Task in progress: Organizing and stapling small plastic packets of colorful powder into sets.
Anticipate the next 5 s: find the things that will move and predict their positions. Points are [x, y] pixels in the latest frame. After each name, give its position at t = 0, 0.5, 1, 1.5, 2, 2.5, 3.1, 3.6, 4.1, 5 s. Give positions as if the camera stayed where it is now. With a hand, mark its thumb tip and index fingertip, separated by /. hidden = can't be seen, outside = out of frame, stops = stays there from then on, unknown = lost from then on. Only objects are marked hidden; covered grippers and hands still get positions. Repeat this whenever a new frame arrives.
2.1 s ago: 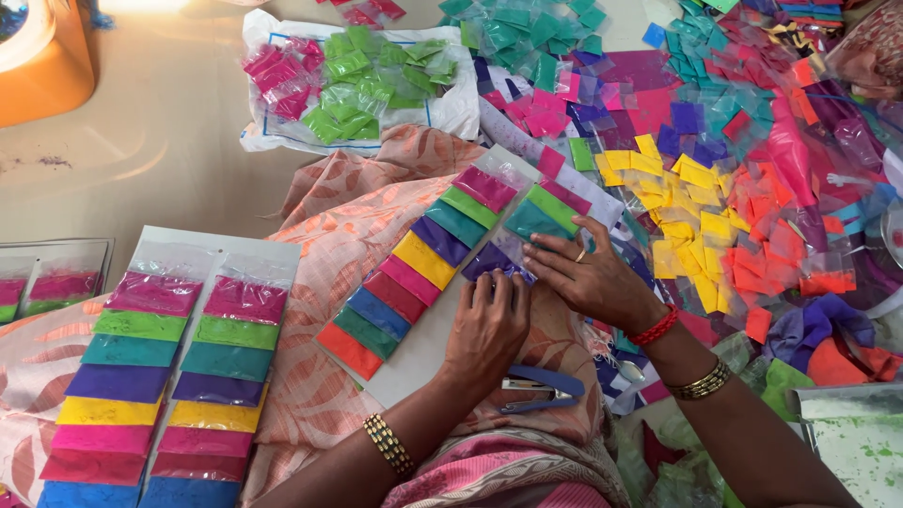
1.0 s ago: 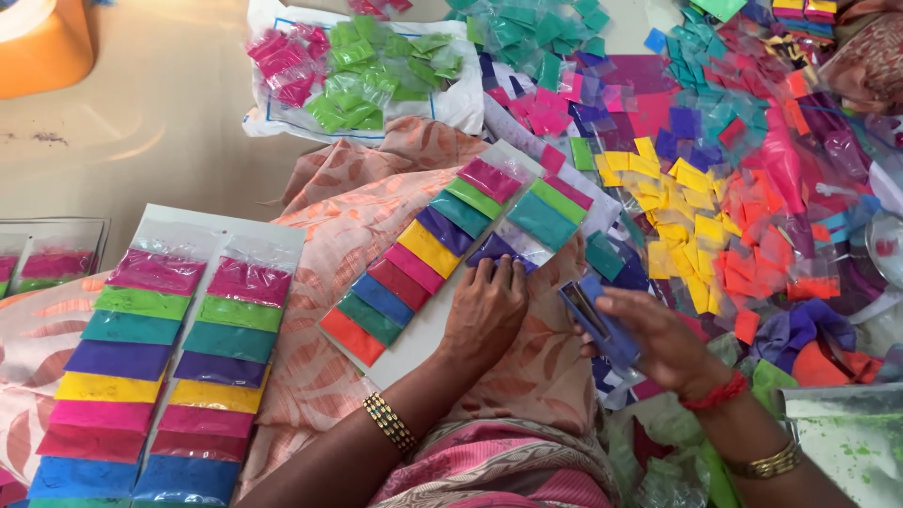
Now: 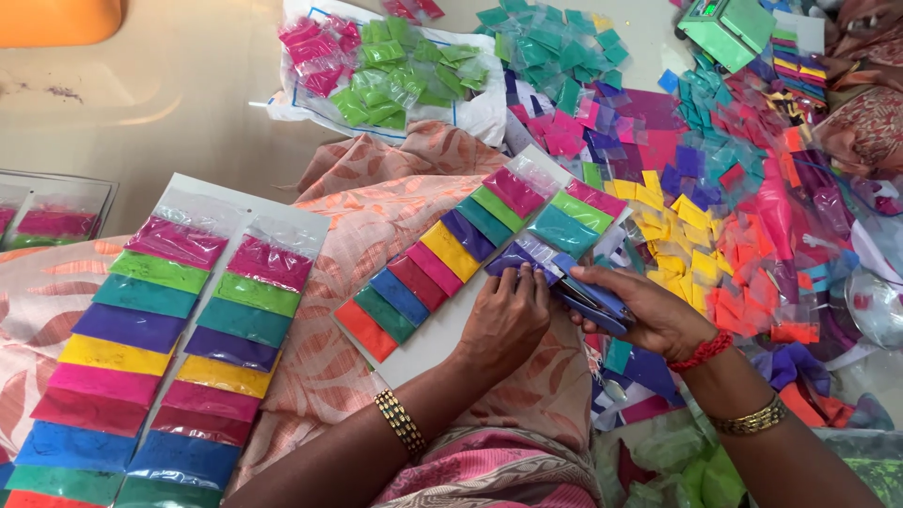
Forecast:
blue stapler: [590, 296] [583, 288] [582, 287] [583, 285] [584, 286] [582, 289] [565, 361] [552, 386] stops
left hand: [532, 304]/[532, 265] [533, 303]/[533, 266] [537, 300]/[533, 268] [537, 301]/[534, 269] [539, 302]/[541, 284] [539, 302]/[538, 287] [535, 320]/[538, 288] [517, 320]/[525, 290] [513, 328]/[522, 303] [522, 321]/[528, 298]
right hand: [580, 270]/[568, 286] [569, 264]/[565, 285] [566, 262]/[565, 283] [567, 259]/[566, 281] [566, 260]/[569, 281] [563, 267]/[569, 287] [554, 395]/[546, 335] [633, 282]/[631, 274] [642, 282]/[678, 294] [697, 271]/[691, 270]

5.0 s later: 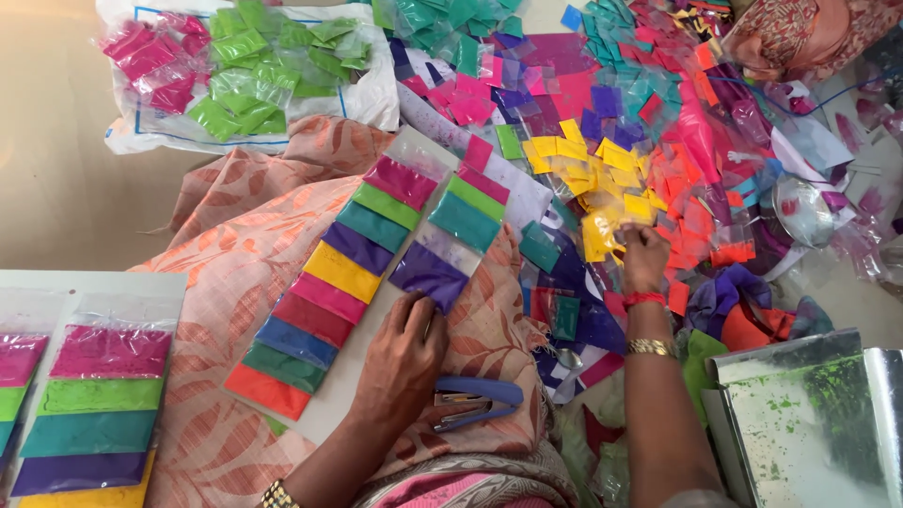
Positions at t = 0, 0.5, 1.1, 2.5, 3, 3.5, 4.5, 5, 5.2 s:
purple powder packet: [430, 277] [420, 276] [424, 281] [452, 254] [449, 256] [445, 255] [450, 249] [418, 279] [417, 281]
yellow powder packet: [604, 234] [459, 322] [401, 372] [429, 312] [421, 308] [418, 296] [422, 290] [407, 304] [411, 315]
left hand: [434, 345]/[437, 317] [424, 345]/[400, 314] [388, 343]/[368, 332] [423, 354]/[426, 320] [432, 356]/[437, 311] [435, 342]/[441, 302] [446, 328]/[458, 292] [429, 347]/[427, 314] [413, 355]/[411, 321]
right hand: [628, 225]/[623, 225] [502, 298]/[488, 291] [439, 323]/[429, 281] [469, 269]/[462, 242] [469, 267]/[461, 240] [466, 276]/[458, 250] [477, 259]/[469, 238] [445, 318]/[431, 293] [443, 326]/[427, 301]

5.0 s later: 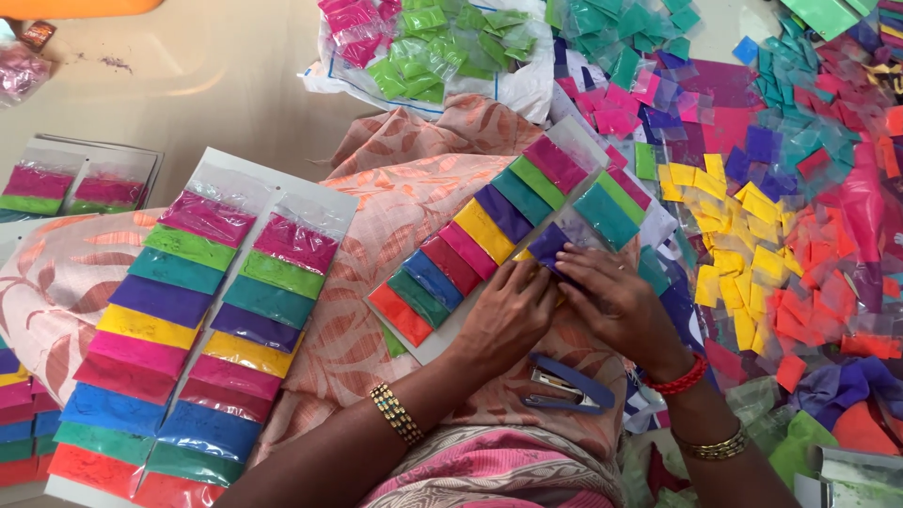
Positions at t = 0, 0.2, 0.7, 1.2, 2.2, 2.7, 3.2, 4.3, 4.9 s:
blue stapler: [573, 385] [573, 385] [573, 385] [573, 385] [573, 385] [573, 385] [573, 385] [573, 385] [546, 378]
purple powder packet: [553, 247] [551, 249] [549, 249] [548, 250] [544, 249] [544, 248] [549, 242] [591, 213] [591, 213]
left hand: [542, 312]/[547, 283] [527, 314]/[533, 284] [529, 319]/[540, 285] [538, 318]/[542, 292] [530, 326]/[534, 289] [534, 330]/[537, 295] [542, 320]/[545, 292] [554, 304]/[553, 277] [551, 305]/[545, 293]
right hand: [567, 289]/[561, 262] [561, 297]/[554, 269] [569, 290]/[561, 262] [569, 291]/[560, 267] [556, 303]/[548, 272] [565, 305]/[548, 271] [590, 284]/[563, 261] [588, 286]/[561, 260] [533, 397]/[530, 359]

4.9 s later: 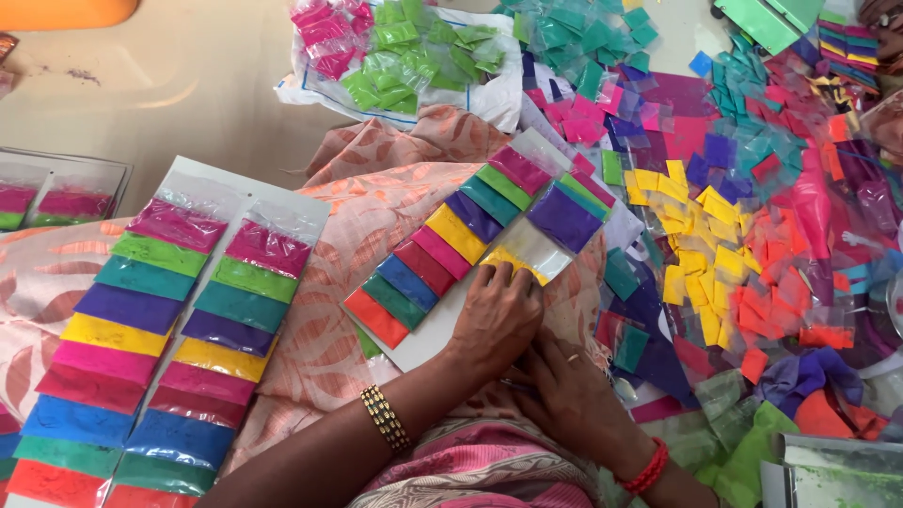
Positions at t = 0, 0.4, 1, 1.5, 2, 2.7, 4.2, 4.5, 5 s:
blue stapler: [525, 378] [605, 332] [584, 281] [577, 273] [574, 281] [591, 335] [540, 386] stops
white card partly filled with powder packets: [477, 255] [472, 256] [471, 259] [468, 258] [469, 255] [480, 254] [508, 244] [496, 236] [496, 240]
yellow powder packet: [515, 264] [514, 262] [508, 257] [510, 254] [506, 253] [515, 263] [538, 268] [529, 264] [529, 268]
pink powder packet: hidden hidden hidden hidden hidden hidden [594, 162] [586, 162] [607, 184]
left hand: [527, 305]/[521, 295] [521, 301]/[518, 295] [532, 299]/[521, 297] [534, 298]/[524, 293] [529, 295]/[524, 283] [530, 308]/[530, 286] [537, 327]/[544, 301] [524, 327]/[531, 298] [523, 329]/[531, 301]
right hand: [512, 398]/[508, 359] [615, 299]/[588, 309] [567, 254]/[557, 281] [559, 250]/[561, 272] [557, 253]/[557, 275] [574, 343]/[567, 318] [641, 180]/[644, 170] [576, 168]/[588, 141] [612, 171]/[616, 169]

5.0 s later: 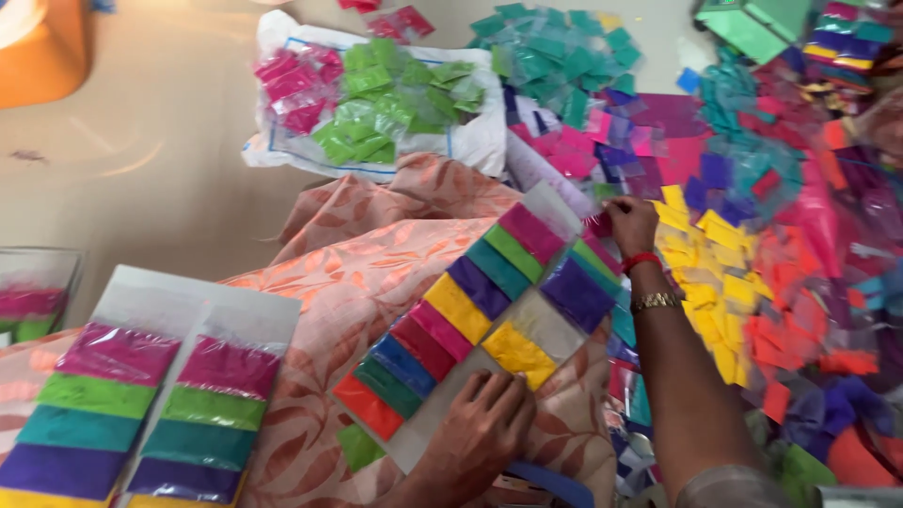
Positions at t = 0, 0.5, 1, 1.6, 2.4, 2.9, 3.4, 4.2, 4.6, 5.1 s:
yellow powder packet: [519, 354] [516, 357] [524, 391] [525, 388] [526, 384] [504, 350] [522, 358] [546, 326] [517, 338] [510, 332]
pink powder packet: [598, 223] [627, 278] [481, 355] [486, 351] [491, 352] [541, 401] [467, 414] [507, 378] [503, 377] [497, 381]
left hand: [518, 427]/[525, 392] [516, 432]/[519, 399] [507, 453]/[508, 426] [511, 441]/[512, 422] [506, 435]/[511, 413] [497, 391]/[490, 372] [449, 410]/[443, 398] [489, 374]/[486, 364] [486, 374]/[484, 364] [484, 416]/[491, 389]
right hand: [602, 206]/[607, 203] [669, 269]/[675, 265] [516, 336]/[517, 325] [524, 333]/[527, 322] [527, 332]/[526, 320] [587, 390]/[590, 354] [536, 393]/[545, 359] [571, 348]/[559, 328] [537, 373]/[525, 350] [533, 394]/[509, 353]

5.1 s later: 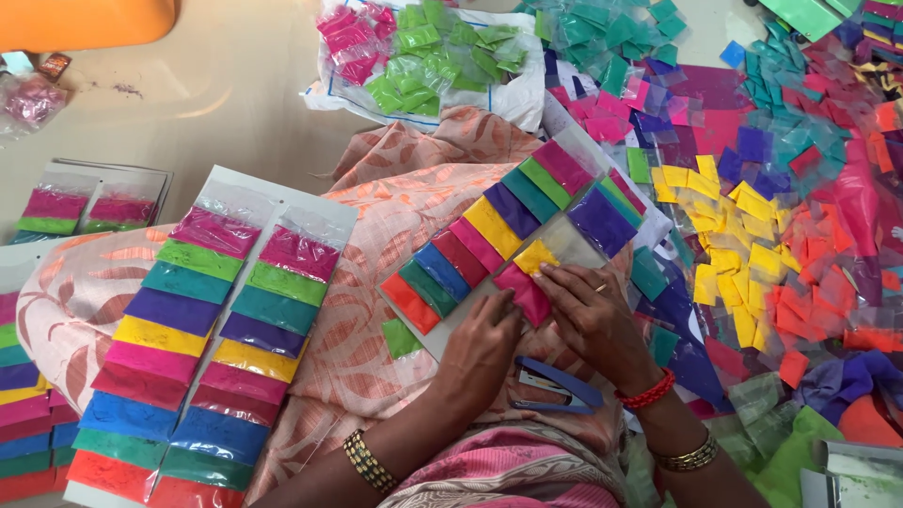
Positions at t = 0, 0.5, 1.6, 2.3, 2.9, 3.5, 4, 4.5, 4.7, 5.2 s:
blue stapler: [560, 385] [560, 385] [560, 385] [560, 385] [560, 385] [560, 385] [534, 393] [618, 345] [614, 332] [593, 294]
white card partly filled with powder packets: [514, 250] [512, 252] [506, 255] [508, 250] [506, 258] [509, 255] [508, 259] [500, 261] stops
yellow powder packet: [538, 260] [540, 262] [564, 241] stops
left hand: [509, 329]/[517, 307] [511, 331]/[519, 305] [524, 331]/[528, 298] [531, 347]/[528, 292] [536, 326]/[535, 290] stops
right hand: [554, 316]/[535, 275] [554, 307]/[546, 271] [581, 276]/[573, 252] [576, 299]/[547, 272] [577, 295]/[548, 268] [586, 304]/[556, 277] [530, 411]/[533, 362] [626, 317]/[594, 323] [613, 302]/[589, 318] [579, 272]/[566, 294]

